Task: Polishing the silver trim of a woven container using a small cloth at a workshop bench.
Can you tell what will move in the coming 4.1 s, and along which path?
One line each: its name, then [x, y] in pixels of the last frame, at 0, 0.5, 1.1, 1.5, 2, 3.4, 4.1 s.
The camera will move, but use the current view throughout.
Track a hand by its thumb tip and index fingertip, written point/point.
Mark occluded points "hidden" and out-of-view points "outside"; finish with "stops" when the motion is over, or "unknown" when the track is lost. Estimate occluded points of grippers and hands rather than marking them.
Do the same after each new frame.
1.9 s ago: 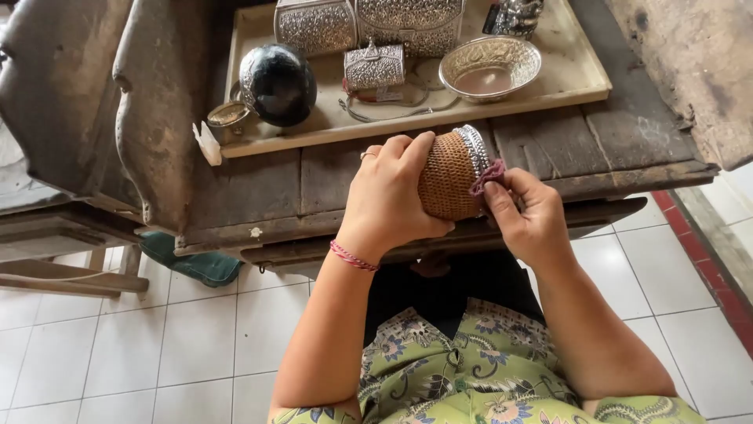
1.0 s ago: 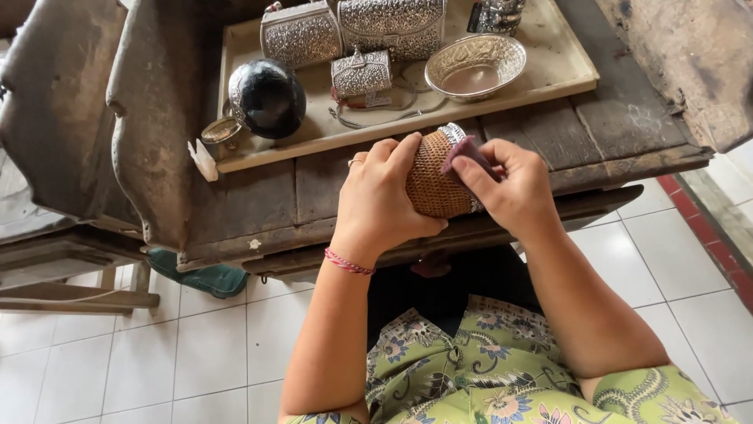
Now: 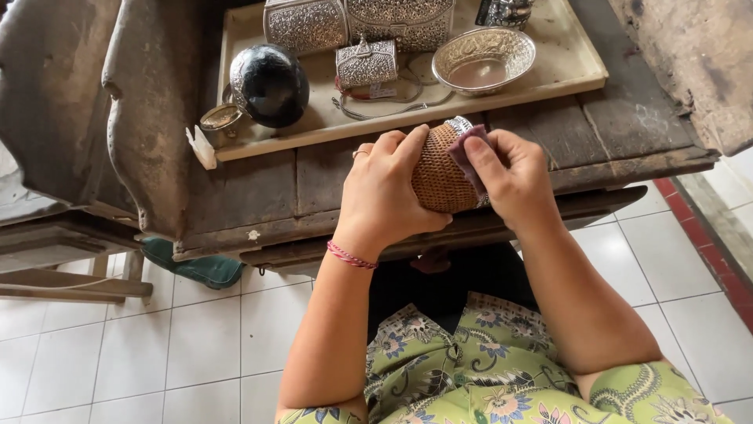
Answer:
small purple polishing cloth: [468, 151] [475, 149] [476, 149] [484, 180] [475, 143] [474, 180] [469, 149]
left hand: [441, 221]/[424, 129] [438, 221]/[424, 128] [438, 218]/[424, 127] [436, 206]/[413, 107] [438, 226]/[422, 133] [433, 219]/[425, 129] [433, 216]/[426, 125]
right hand: [469, 136]/[469, 166] [476, 134]/[473, 160] [472, 138]/[469, 163] [478, 175]/[475, 187] [468, 137]/[472, 158] [471, 169]/[488, 149] [467, 132]/[469, 139]

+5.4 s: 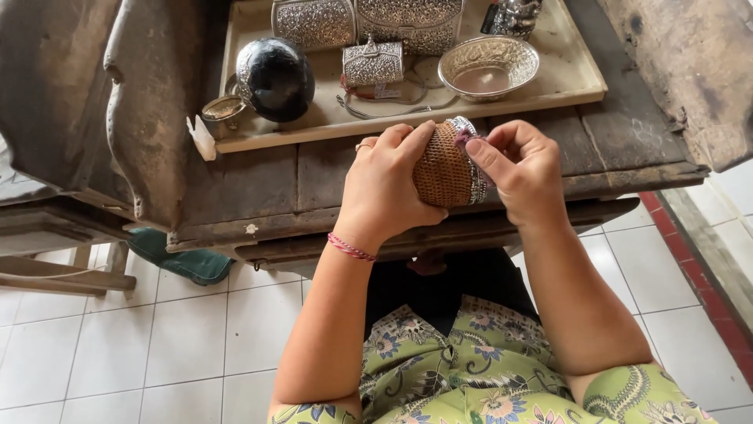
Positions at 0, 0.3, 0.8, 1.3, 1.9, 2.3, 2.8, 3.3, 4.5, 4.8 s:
small purple polishing cloth: [466, 141] [475, 161] [474, 156] [476, 167] [472, 154] [474, 159] [471, 166] [475, 168] [468, 144] [477, 176]
left hand: [436, 214]/[431, 123] [436, 214]/[432, 124] [436, 216]/[432, 126] [436, 215]/[430, 127] [438, 209]/[429, 123] [436, 209]/[428, 122] [436, 203]/[426, 122] [442, 229]/[433, 131] [446, 213]/[422, 150] [440, 209]/[421, 150]
right hand: [470, 139]/[485, 143] [476, 159]/[492, 158] [469, 149]/[486, 132] [472, 166]/[480, 161] [467, 147]/[478, 144] [469, 163]/[479, 157] [465, 164]/[466, 166] [471, 163]/[469, 187] [463, 137]/[477, 129] [466, 173]/[467, 177]

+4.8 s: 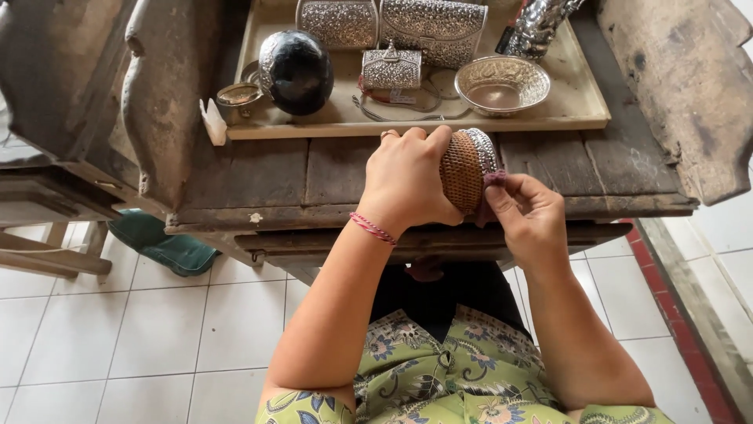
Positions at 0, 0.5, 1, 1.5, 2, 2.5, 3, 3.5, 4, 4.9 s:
small purple polishing cloth: [492, 185] [492, 181] [493, 178] [488, 167] [483, 155] [490, 195] [487, 162] [480, 151] stops
left hand: [453, 214]/[439, 154] [453, 208]/[439, 149] [454, 204]/[442, 142] [453, 206]/[444, 137] [454, 205]/[440, 133] [455, 229]/[450, 136] [453, 218]/[441, 130] [452, 214]/[441, 137] stops
right hand: [482, 181]/[482, 185] [484, 181]/[485, 178] [487, 183]/[497, 171] [477, 174]/[490, 161] [483, 162]/[486, 159] [488, 196]/[482, 199] [482, 168]/[490, 152] [476, 151]/[486, 135] [475, 147]/[487, 131] [476, 138]/[484, 128]

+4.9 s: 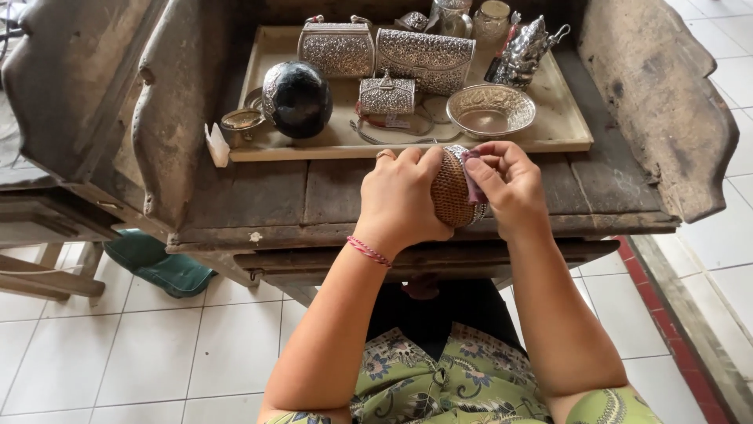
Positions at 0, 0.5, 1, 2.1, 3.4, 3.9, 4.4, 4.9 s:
small purple polishing cloth: [473, 172] [475, 176] [474, 170] [480, 205] [484, 193] stops
right hand: [467, 161]/[475, 152] [470, 168]/[478, 157] [464, 165]/[473, 155] [479, 203]/[472, 205] [475, 190]/[491, 174] [476, 195]/[487, 181] [475, 200]/[479, 199] [476, 196]/[487, 182]

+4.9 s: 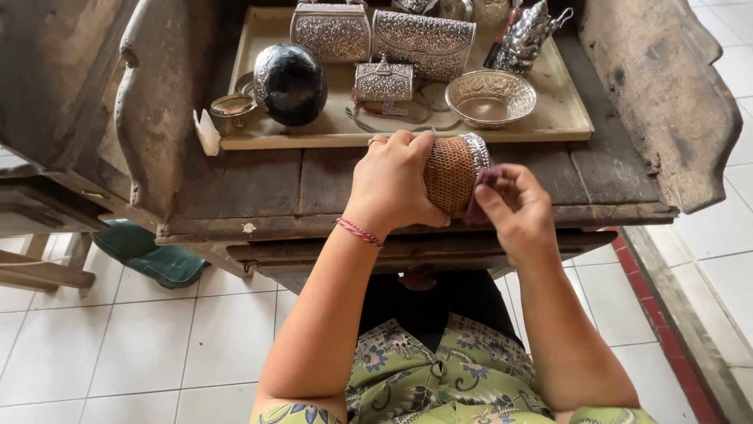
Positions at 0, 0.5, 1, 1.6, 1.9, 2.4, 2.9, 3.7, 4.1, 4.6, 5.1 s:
small purple polishing cloth: [482, 188] [482, 187] [479, 202] [479, 179] [473, 152] [473, 154] [475, 162] [483, 193] [482, 192] [482, 187] [476, 172]
right hand: [476, 187]/[488, 172] [471, 186]/[476, 182] [471, 199]/[472, 214] [478, 179]/[500, 155] [466, 138]/[491, 116] [471, 142]/[487, 125] [467, 149]/[468, 179] [468, 199]/[474, 194] [468, 192]/[469, 195] [479, 185]/[479, 191] [465, 163]/[487, 130]

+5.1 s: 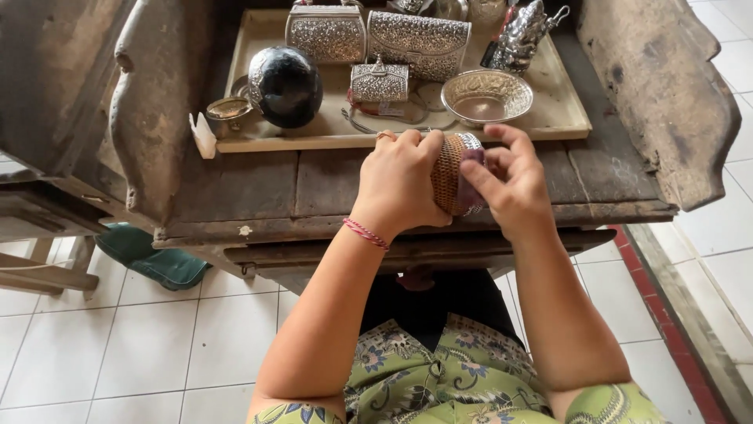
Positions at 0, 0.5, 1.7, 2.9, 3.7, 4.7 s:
small purple polishing cloth: [471, 172] [470, 162] [477, 169] [481, 188] [480, 183] [479, 180]
left hand: [444, 220]/[432, 153] [442, 216]/[430, 154] [443, 210]/[428, 150] [436, 234]/[434, 137] [439, 221]/[429, 143] [441, 210]/[425, 143]
right hand: [459, 163]/[481, 130] [469, 144]/[482, 125] [472, 168]/[484, 156] [476, 183]/[475, 193] [471, 187]/[487, 159] [465, 184]/[488, 159]

